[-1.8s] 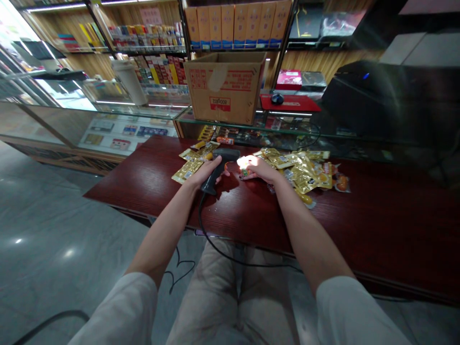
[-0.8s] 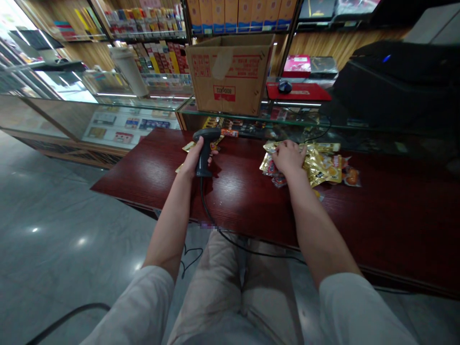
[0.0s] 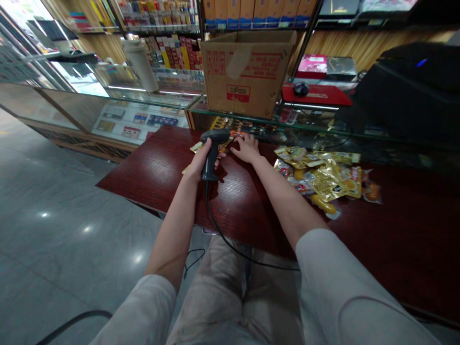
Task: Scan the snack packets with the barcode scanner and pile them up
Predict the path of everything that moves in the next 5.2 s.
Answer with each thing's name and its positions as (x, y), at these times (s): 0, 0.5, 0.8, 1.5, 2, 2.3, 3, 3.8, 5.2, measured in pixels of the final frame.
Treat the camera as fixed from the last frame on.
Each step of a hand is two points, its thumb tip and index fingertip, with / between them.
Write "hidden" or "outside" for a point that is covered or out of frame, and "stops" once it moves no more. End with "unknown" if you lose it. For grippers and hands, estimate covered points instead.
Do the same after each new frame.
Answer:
black barcode scanner: (213, 151) (212, 152) (211, 152) (230, 162) (234, 169) (229, 164) (209, 151) (209, 151) (223, 163)
orange-red snack packet: (236, 135) (234, 140) (234, 145) (261, 163) (267, 158) (273, 151) (277, 158) (268, 160) (268, 160)
small yellow-green snack packet: hidden hidden hidden hidden hidden hidden hidden (242, 165) (255, 159)
left hand: (209, 136)/(222, 147) (208, 138)/(220, 149) (208, 139)/(219, 149) (234, 149)/(242, 161) (243, 157)/(242, 175) (233, 151)/(237, 166) (206, 136)/(215, 149) (206, 136)/(217, 148) (228, 150)/(233, 163)
right hand: (231, 148)/(235, 140) (236, 147)/(237, 139) (238, 149)/(238, 145) (257, 159)/(258, 154) (261, 155)/(263, 151) (271, 151)/(267, 142) (271, 162)/(272, 157) (235, 166)/(236, 158) (259, 165)/(254, 159)

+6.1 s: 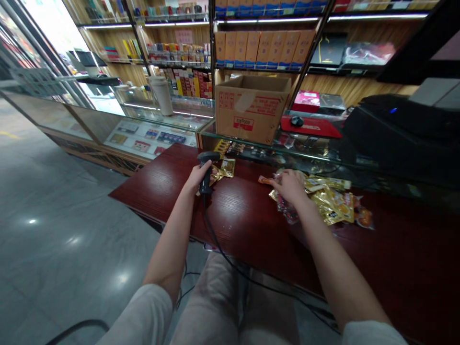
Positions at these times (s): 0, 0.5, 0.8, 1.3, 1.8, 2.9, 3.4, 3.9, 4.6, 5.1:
black barcode scanner: (206, 170) (204, 178) (207, 180) (219, 188) (222, 188) (213, 176) (196, 173) (205, 177) (214, 182) (212, 179)
gold foil snack packet: (228, 168) (225, 165) (253, 172) (256, 185) (255, 186) (288, 178) hidden hidden hidden hidden
small yellow snack packet: hidden hidden hidden hidden hidden hidden (216, 159) (239, 166) (237, 173) (298, 178)
left hand: (213, 160)/(212, 167) (207, 167)/(210, 176) (211, 169)/(216, 181) (222, 176)/(227, 189) (224, 176)/(230, 189) (212, 162)/(222, 175) (191, 160)/(204, 173) (203, 164)/(215, 176) (215, 170)/(221, 184) (211, 165)/(222, 177)
right hand: (271, 181)/(274, 178) (223, 174)/(236, 162) (245, 179)/(247, 170) (247, 190)/(250, 181) (247, 190)/(250, 179) (264, 175)/(262, 171) (219, 164)/(216, 156) (238, 163)/(237, 166) (238, 175)/(234, 168) (296, 178)/(291, 174)

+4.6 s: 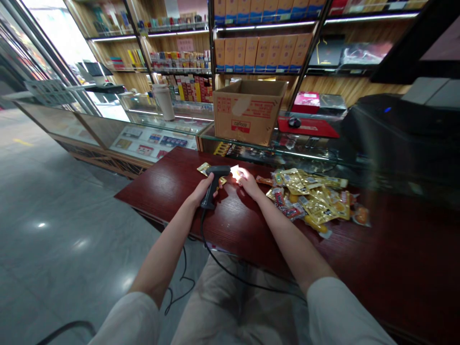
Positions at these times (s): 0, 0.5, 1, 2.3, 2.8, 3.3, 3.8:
black barcode scanner: (213, 183) (211, 180) (199, 175) (217, 182) (221, 186) (211, 179) (209, 179)
small yellow snack packet: (236, 173) (294, 177) (289, 182) (289, 182) hidden hidden hidden
gold foil snack packet: (204, 169) (204, 169) (213, 175) (255, 170) (251, 176) (299, 178) (291, 179)
gold foil snack packet: (221, 182) (221, 182) (221, 182) (221, 182) (221, 182) (221, 182) (236, 183)
left hand: (214, 171)/(220, 185) (210, 167)/(221, 178) (193, 163)/(208, 172) (219, 169)/(227, 181) (223, 173)/(228, 188) (210, 165)/(218, 176) (208, 165)/(217, 175)
right hand: (236, 176)/(233, 169) (292, 178)/(288, 174) (221, 181)/(224, 174) (262, 176)/(258, 175) (259, 179)/(254, 175) (293, 176)/(291, 169) (242, 190)/(246, 186)

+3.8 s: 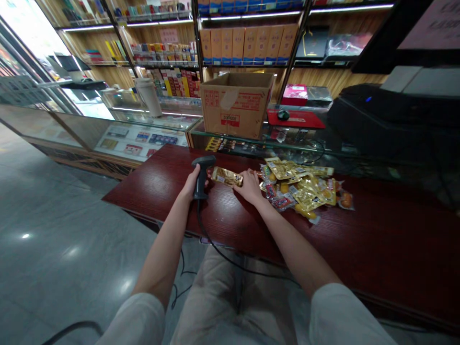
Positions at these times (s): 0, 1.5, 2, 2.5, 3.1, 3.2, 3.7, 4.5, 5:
black barcode scanner: (201, 175) (213, 178) (260, 181) (308, 192) (269, 192) (266, 193) (270, 193) (288, 184) (279, 188)
orange-red snack packet: (259, 174) (259, 174) (259, 174) (259, 174) (259, 174) (259, 174) (259, 174) (257, 171) (239, 173)
gold foil snack packet: (227, 176) (278, 167) (285, 166) (282, 169) (237, 174) (234, 174) (232, 177) (212, 170) (212, 170)
left hand: (199, 161)/(209, 171) (210, 167)/(219, 175) unknown
right hand: (235, 184)/(238, 179) (283, 167)/(280, 167) (258, 183)/(260, 178) (296, 175)/(299, 178) (262, 192)/(260, 192) (258, 194)/(256, 193) (261, 192)/(260, 193) (280, 182)/(276, 182) (271, 187)/(269, 188)

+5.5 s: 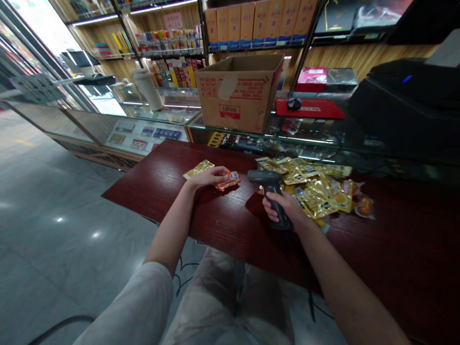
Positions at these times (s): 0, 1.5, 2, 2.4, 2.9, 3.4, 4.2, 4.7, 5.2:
black barcode scanner: (273, 195) (295, 187) (284, 190) (279, 192) (277, 193) (280, 190) (342, 181) (329, 185) (319, 188)
orange-red snack packet: (228, 180) (196, 156) stops
small yellow snack packet: hidden hidden (249, 177) (249, 177) (249, 177) (249, 177) (227, 164) (215, 161) (215, 160)
gold foil snack packet: hidden (265, 164) (245, 168) (234, 168) (222, 169) (200, 164) (194, 167) stops
gold foil snack packet: hidden hidden hidden hidden hidden (316, 196) (316, 196) (316, 196) (295, 197)
left hand: (229, 179)/(230, 177) (273, 166)/(258, 162) (244, 172)/(241, 156) unknown
right hand: (264, 193)/(262, 193) (285, 184)/(283, 183) (278, 188)/(279, 191) (270, 191)/(269, 192) (268, 191)/(268, 192) (272, 188)/(274, 190) (325, 173)/(324, 177) unknown

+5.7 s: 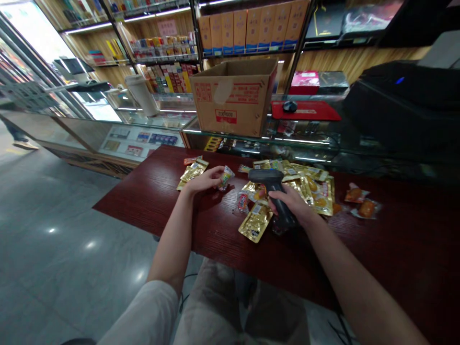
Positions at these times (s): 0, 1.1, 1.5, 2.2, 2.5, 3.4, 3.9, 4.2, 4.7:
black barcode scanner: (275, 192) (281, 191) (287, 188) (262, 178) (261, 183) (270, 180) (274, 179) (272, 179) (265, 183)
red patterned clear packet: (243, 202) (243, 202) (243, 202) (230, 164) (226, 167) (199, 165) (196, 171) stops
small yellow-green snack packet: (244, 170) (244, 170) (244, 170) (244, 170) (244, 170) (244, 170) (248, 170) (243, 169) (230, 171)
small yellow snack packet: (225, 178) (201, 168) (204, 175) stops
left hand: (225, 182)/(229, 174) (214, 171)/(210, 163) (230, 177)/(226, 169) (232, 169)/(226, 162) (228, 170)/(226, 163) (208, 169)/(213, 165) (241, 171)/(244, 162) (239, 174)/(238, 166) (228, 176)/(224, 169)
right hand: (266, 191)/(263, 191) (272, 190)/(267, 189) (278, 186)/(276, 185) (253, 177)/(253, 174) (254, 182)/(251, 178) (265, 176)/(260, 175) (269, 175)/(263, 173) (268, 174)/(263, 174) (258, 179)/(253, 176)

